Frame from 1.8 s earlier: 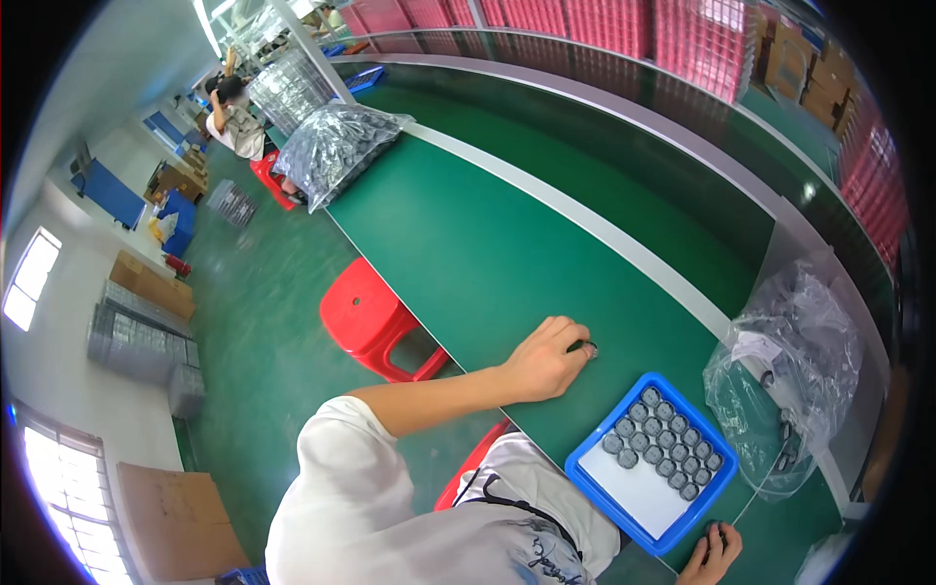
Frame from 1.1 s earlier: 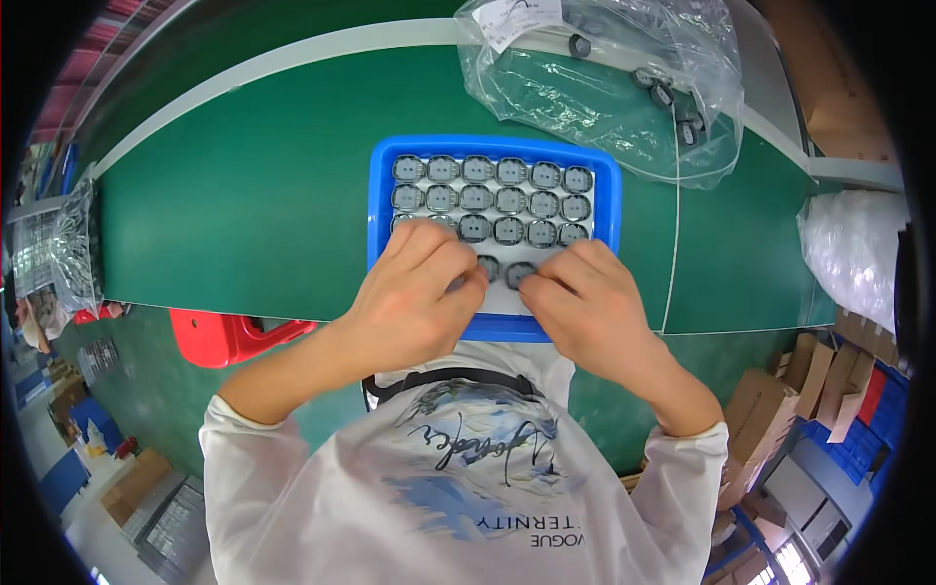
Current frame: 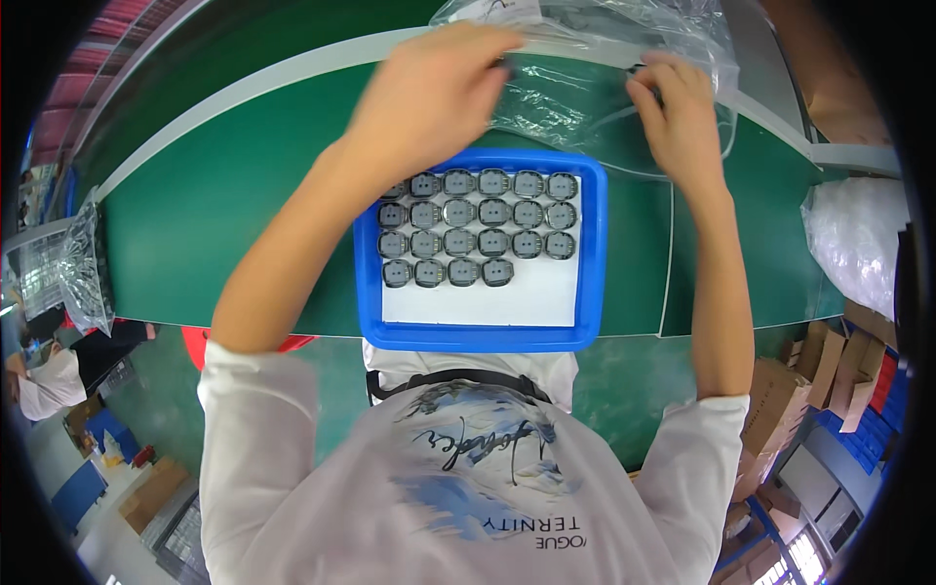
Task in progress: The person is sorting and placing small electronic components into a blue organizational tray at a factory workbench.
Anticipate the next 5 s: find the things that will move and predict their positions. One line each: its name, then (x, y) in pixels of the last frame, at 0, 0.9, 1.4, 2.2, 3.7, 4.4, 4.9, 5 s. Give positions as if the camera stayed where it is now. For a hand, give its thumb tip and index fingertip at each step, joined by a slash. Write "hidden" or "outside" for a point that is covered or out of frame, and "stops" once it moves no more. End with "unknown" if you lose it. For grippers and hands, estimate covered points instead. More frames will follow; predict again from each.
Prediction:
gray round component: (502, 66) (401, 310) (405, 297) (388, 299) hidden hidden hidden hidden
gray round component: (639, 73) (495, 322) (428, 301) stops
gray round component: hidden hidden hidden (649, 56) (462, 299) stops
gray round component: hidden (597, 139) (597, 139) (655, 163) (493, 301) stops
left hand: (497, 74)/(506, 49) (381, 324)/(385, 314) (391, 322)/(389, 315) (644, 77)/(639, 69) (423, 325)/(426, 287) (465, 320)/(483, 294) (492, 317)/(509, 276) (490, 318)/(509, 283)
right hand: (639, 90)/(644, 81) (531, 327)/(529, 325) (458, 324)/(454, 316) (647, 175)/(654, 148) (639, 169)/(641, 135) (654, 104)/(656, 83) (656, 106)/(667, 95) (652, 109)/(662, 99)

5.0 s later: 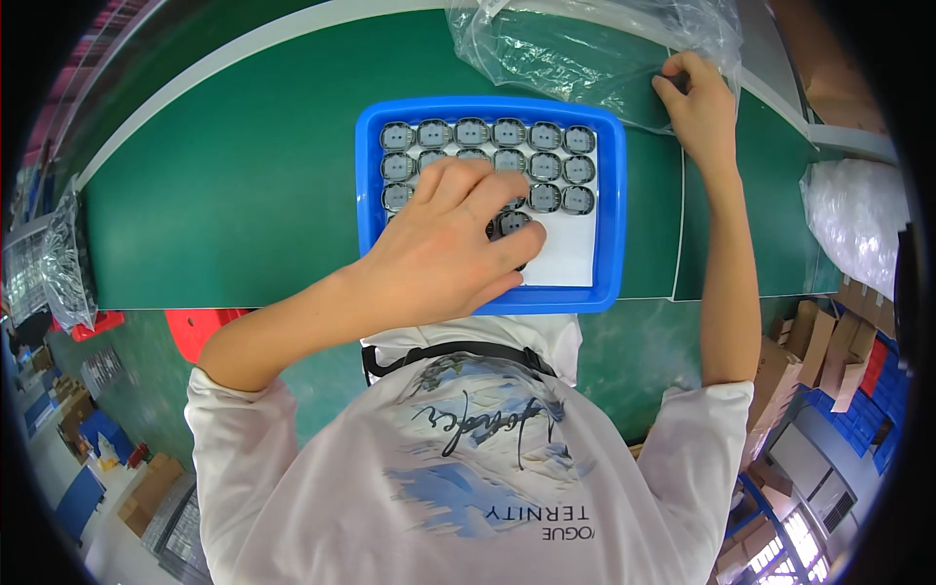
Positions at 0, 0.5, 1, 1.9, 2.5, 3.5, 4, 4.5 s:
gray round component: (679, 80) (700, 110) (668, 213) (547, 227) stops
gray round component: hidden (671, 74) (671, 74) (671, 74) (676, 78) (636, 235) (547, 254) (543, 258)
left hand: (502, 280)/(526, 240) (501, 279)/(516, 246) (447, 275)/(493, 208) (427, 289)/(429, 236) (426, 286)/(436, 235) (526, 249)/(560, 226) (483, 278)/(528, 204) (499, 289)/(549, 214)
right hand: (661, 78)/(671, 69) (686, 120)/(694, 99) (664, 239)/(668, 224) (627, 209)/(631, 186) (669, 80)/(668, 61) (649, 247)/(657, 232) (561, 281)/(558, 269) (685, 80)/(688, 65)

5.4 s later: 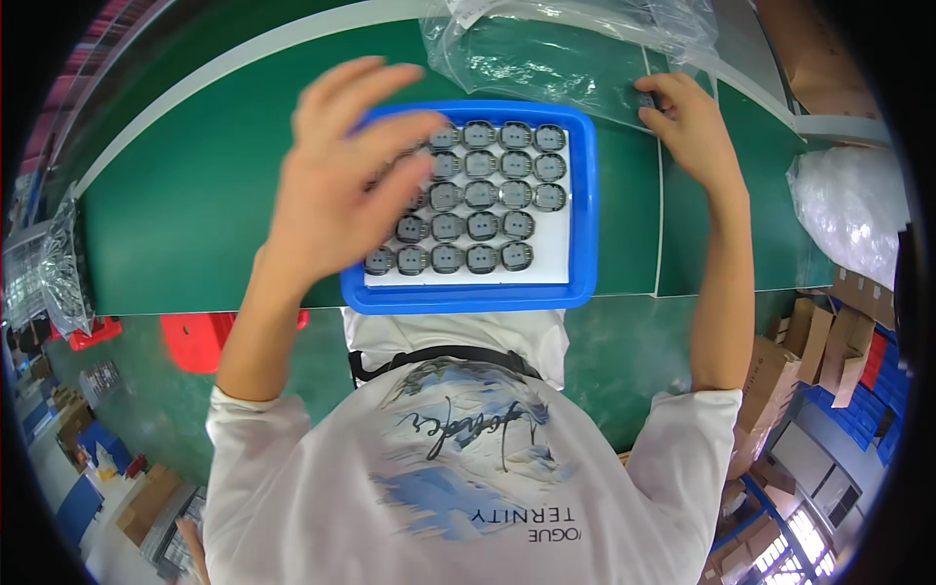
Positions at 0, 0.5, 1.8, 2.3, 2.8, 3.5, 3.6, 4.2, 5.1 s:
gray round component: (657, 99) (567, 240) (559, 224) (551, 227) stops
gray round component: hidden hidden hidden hidden hidden hidden hidden (671, 46) (645, 209)
left hand: (418, 180)/(438, 139) (348, 242)/(317, 171) (408, 221)/(425, 137) (407, 236)/(413, 148) (417, 281)/(416, 177) (396, 287)/(386, 193) (396, 289)/(383, 194) (402, 280)/(386, 193) (409, 280)/(417, 188)
right hand: (650, 106)/(643, 81) (566, 248)/(578, 225) (573, 247)/(570, 236) (538, 281)/(539, 260) (526, 282)/(521, 263) (530, 284)/(527, 269) (530, 284)/(521, 265) (678, 52)/(677, 42) (647, 227)/(645, 202)

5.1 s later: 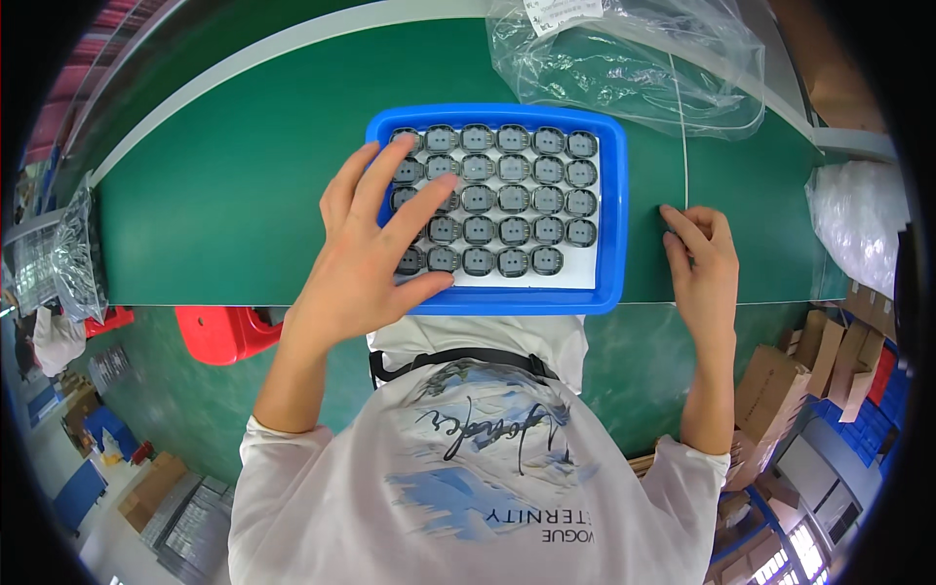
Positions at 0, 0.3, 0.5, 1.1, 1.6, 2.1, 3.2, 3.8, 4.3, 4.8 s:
blue plastic tray: (494, 208) (494, 208) (494, 208) (494, 208) (494, 208) (495, 204) outside (208, 2) stops
clear plastic parts bag: (626, 61) (626, 61) (626, 61) (626, 61) (626, 61) (626, 61) (626, 61) (626, 61) (614, 4) outside
gray round component: (670, 218) (614, 267) (586, 269) (580, 262) (581, 263) (581, 263) hidden hidden hidden hidden
left hand: (438, 280)/(451, 188) (425, 277)/(430, 190) (412, 244)/(428, 195) (431, 187)/(453, 109) (424, 190)/(454, 111) (351, 223)/(337, 159) outside outside outside outside
right hand: (672, 236)/(671, 211) (631, 287)/(631, 279) (605, 294)/(606, 285) (601, 289)/(595, 273) (627, 257)/(634, 229) (615, 242)/(624, 202) outside (626, 75)/(626, 86) outside (686, 42)/(701, 26)

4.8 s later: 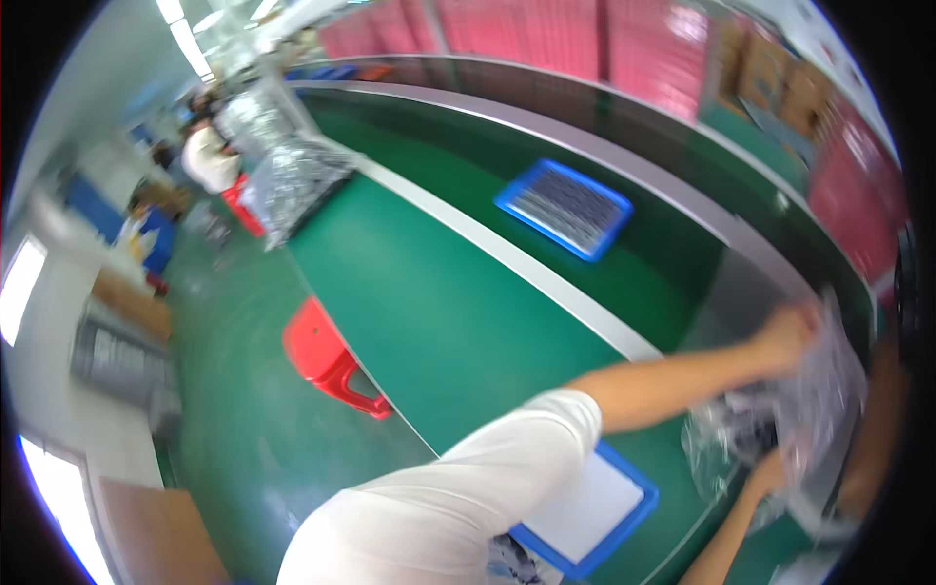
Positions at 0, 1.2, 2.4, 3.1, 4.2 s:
clear plastic parts bag: (775, 409) (735, 455) stops
handful of gray components: hidden (764, 431) (566, 507) stops
gray round component: hidden hidden (575, 471) (576, 457) (580, 433)
gray round component: hidden hidden (595, 477) (581, 472) (588, 442)
left hand: (808, 337)/(807, 337) (738, 420)/(752, 409) (560, 474)/(581, 467) (551, 460)/(577, 451) (563, 438)/(572, 429)
right hand: (780, 446)/(800, 436) (755, 435)/(769, 418) (591, 491)/(597, 474) (573, 492)/(593, 479) (585, 458)/(591, 454)

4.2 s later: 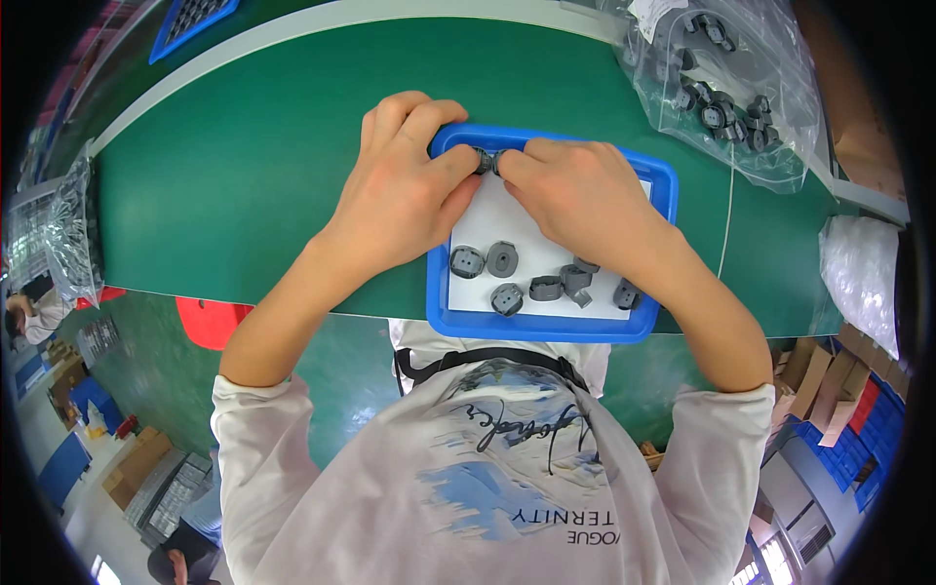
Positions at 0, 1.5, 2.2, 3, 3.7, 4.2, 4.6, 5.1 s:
gray round component: hidden hidden (476, 252) (472, 215) stops
gray round component: hidden hidden (517, 248) (506, 220) (512, 214) stops
gray round component: hidden hidden hidden hidden (697, 280) (594, 270) (475, 263) (488, 274)
left hand: (464, 185)/(464, 165) (466, 242)/(465, 225) (470, 278)/(470, 253) (460, 243)/(465, 219) (444, 241)/(440, 178) (429, 279)/(432, 252) (461, 283)/(456, 262) (469, 286)/(462, 273)
right hand: (517, 187)/(520, 176) (538, 251)/(536, 222) (537, 270)/(536, 258) (547, 245)/(547, 217) (684, 300)/(699, 270) (494, 283)/(471, 266) (504, 282)/(486, 265) (593, 271)/(581, 247)

